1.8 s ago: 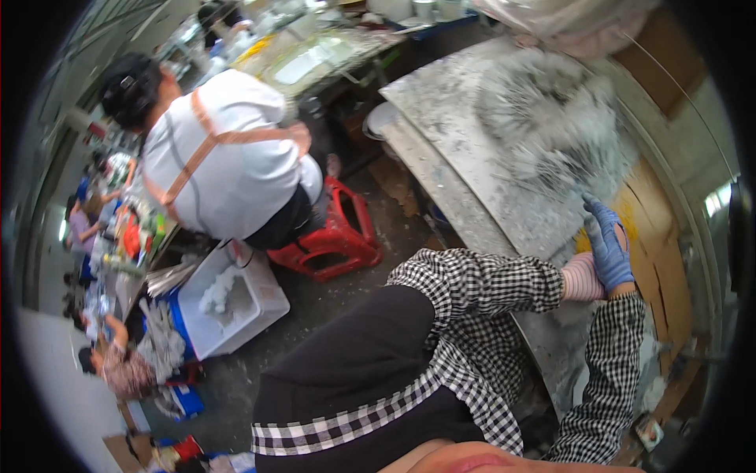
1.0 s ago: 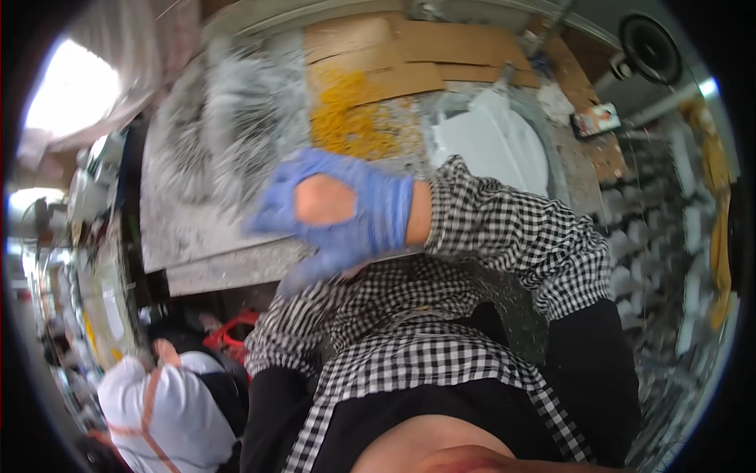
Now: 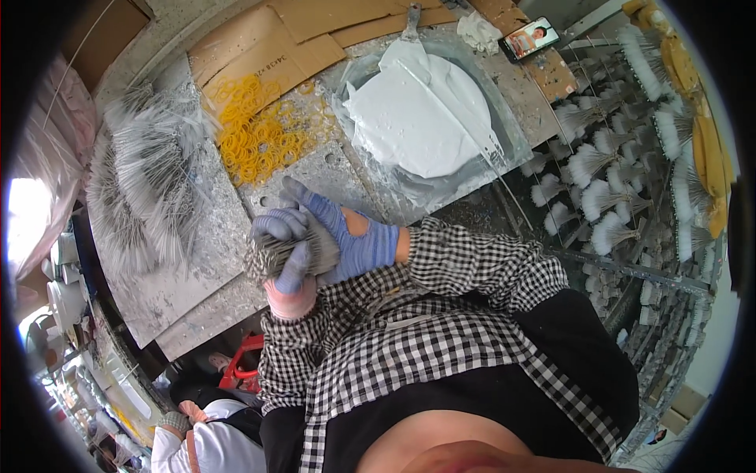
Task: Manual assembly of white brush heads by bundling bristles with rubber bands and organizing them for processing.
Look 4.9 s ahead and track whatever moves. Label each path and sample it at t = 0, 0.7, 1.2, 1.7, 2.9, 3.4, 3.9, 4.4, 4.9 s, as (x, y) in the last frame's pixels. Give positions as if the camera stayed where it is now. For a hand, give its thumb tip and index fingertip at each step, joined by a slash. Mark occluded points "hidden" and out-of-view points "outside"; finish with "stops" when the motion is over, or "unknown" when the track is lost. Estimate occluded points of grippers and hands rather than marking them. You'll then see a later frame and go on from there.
bundle of white wire-stem bristle brushes: (289, 251) (298, 302) (325, 242) (311, 239) (304, 205) (303, 230) (341, 215) (336, 223) (333, 197)
left hand: (309, 250)/(288, 226) (346, 300)/(301, 246) (349, 223)/(333, 199) (335, 238)/(287, 198) (336, 184)/(296, 151) (326, 240)/(294, 209) (329, 233)/(316, 192) (353, 236)/(303, 148) (347, 209)/(264, 180)
right hand: (312, 287)/(284, 193) (352, 328)/(274, 236) (321, 248)/(297, 192) (333, 280)/(303, 196) (320, 239)/(313, 175) (323, 266)/(300, 182) (360, 274)/(339, 244) (374, 289)/(337, 260) (359, 247)/(343, 204)

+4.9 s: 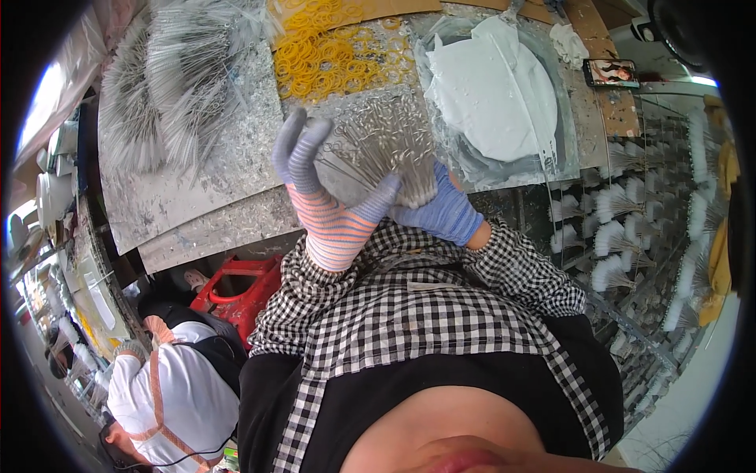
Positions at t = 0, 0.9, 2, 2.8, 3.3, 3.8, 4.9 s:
bundle of white wire-stem bristle brushes: (378, 156) (371, 161) (361, 216) (338, 171) (365, 135) hidden (354, 180)
left hand: (395, 176)/(321, 119) (377, 201)/(375, 184) (373, 279)/(369, 145) (387, 144)/(373, 115) (392, 137)/(377, 119) (404, 158)/(396, 138) (376, 164)/(366, 155)
right hand: (381, 211)/(380, 163) (370, 205)/(385, 156) (396, 168)/(349, 205) (342, 173)/(351, 118) (393, 150)/(384, 96) (280, 232)/(269, 182) (434, 145)/(432, 132)

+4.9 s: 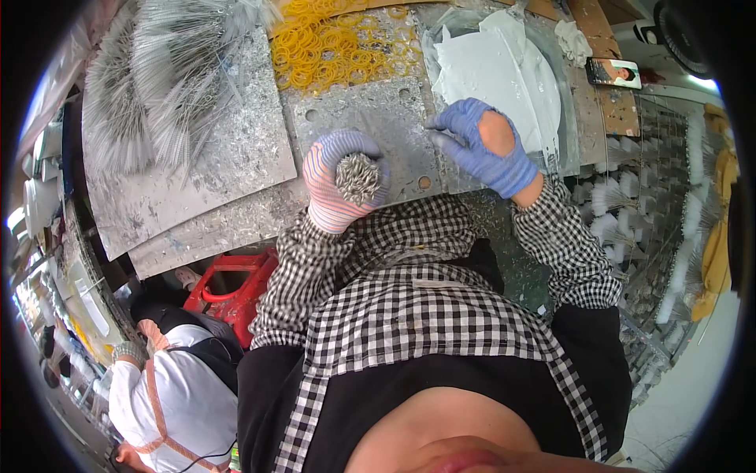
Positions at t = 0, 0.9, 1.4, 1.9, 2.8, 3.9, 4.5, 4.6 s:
bundle of white wire-stem bristle brushes: (358, 176) (305, 168) (288, 149) (320, 161) (396, 193) (356, 146) (406, 114) (402, 114)
yellow rubber band: hidden (363, 66) hidden hidden (378, 134) (353, 153) hidden hidden
left hand: (380, 159)/(371, 151) (343, 148)/(335, 142) (333, 147)/(303, 129) (354, 171)/(345, 147) (430, 209)/(421, 202) (385, 157)/(373, 117) (453, 141)/(439, 110) (449, 143)/(436, 115)
right hand: (438, 140)/(436, 126) (374, 70)/(371, 60) (390, 184)/(361, 172) (337, 220)/(322, 138) (352, 99)/(353, 117) (388, 144)/(379, 86) (327, 157)/(319, 101) (330, 155)/(321, 97)

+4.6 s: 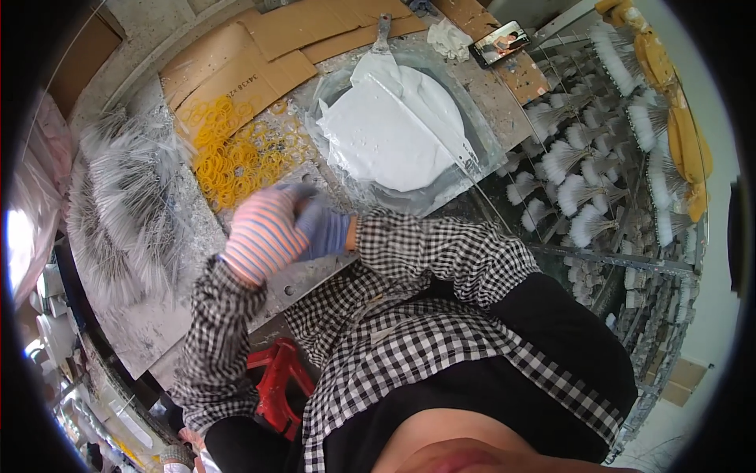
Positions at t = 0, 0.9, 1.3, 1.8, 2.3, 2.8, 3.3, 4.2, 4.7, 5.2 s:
bundle of white wire-stem bristle brushes: (298, 207) (295, 193) (302, 197) (299, 192) (322, 186) hidden hidden hidden hidden hidden
left hand: (336, 217)/(323, 195) (317, 195)/(302, 175) (323, 199)/(305, 181) (314, 193)/(298, 176) (338, 186)/(319, 169) (432, 177)/(409, 138) (429, 139)/(407, 126) (440, 118)/(414, 118) (441, 121)/(414, 124) (445, 126)/(424, 120)
right hand: (261, 260)/(239, 216) (258, 256)/(248, 240) (258, 249)/(242, 241) (261, 247)/(251, 229) (275, 250)/(264, 234) (385, 151)/(384, 119) (371, 147)/(375, 132) (371, 150)/(376, 130) (370, 145)/(376, 127) (366, 158)/(368, 118)

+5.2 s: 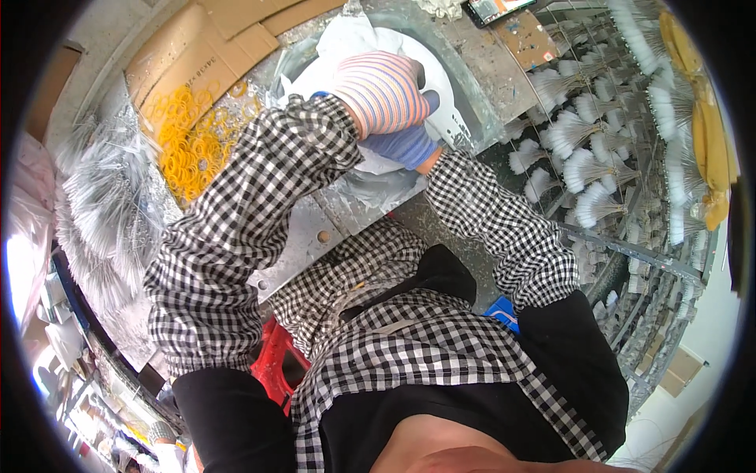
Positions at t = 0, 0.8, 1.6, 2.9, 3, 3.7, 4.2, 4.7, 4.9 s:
bundle of white wire-stem bristle brushes: hidden (250, 204) (285, 220) (290, 199) (294, 198) (252, 220) (270, 191) (305, 135) (350, 93)
yellow rubber band: hidden (303, 244) hidden hidden hidden (208, 197) (240, 159) (285, 96) (335, 100)
left hand: (430, 96)/(407, 87) (272, 232)/(267, 187) (281, 224)/(289, 197) (315, 234)/(284, 213) (317, 235)/(279, 206) (207, 208)/(226, 167) (280, 169)/(268, 130) (325, 93)/(324, 89) (356, 110)/(349, 69)
right hand: (343, 132)/(346, 87) (294, 263)/(262, 267) (356, 283)/(335, 285) (349, 284)/(330, 283) (350, 284)/(331, 283) (403, 190)/(390, 167) (314, 205)/(315, 178) (344, 148)/(337, 121) (351, 126)/(351, 107)

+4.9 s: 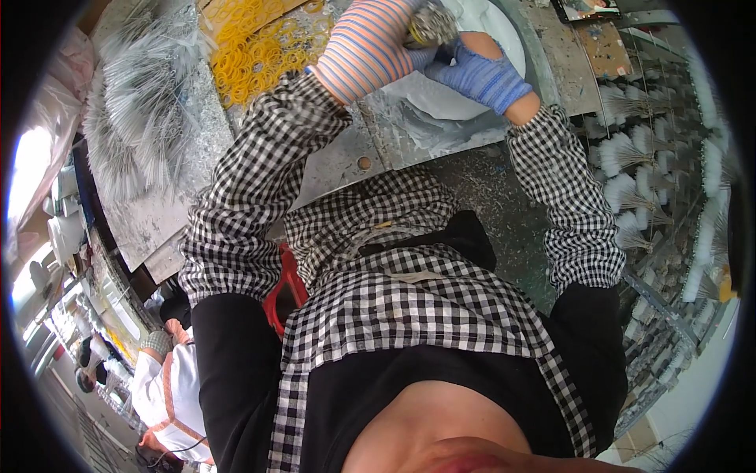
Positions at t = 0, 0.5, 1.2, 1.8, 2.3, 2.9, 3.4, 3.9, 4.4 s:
bundle of white wire-stem bristle brushes: (431, 32) (445, 48) (339, 154) (56, 149) hidden hidden hidden hidden hidden
yellow rubber band: (417, 31) (430, 47) (114, 97) (36, 168) hidden hidden hidden hidden hidden
left hand: (435, 48)/(439, 7) (433, 57)/(445, 20) (279, 116)/(343, 99) (60, 126)/(50, 122) unknown
right hand: (423, 65)/(427, 48) (432, 68)/(440, 56) outside unknown

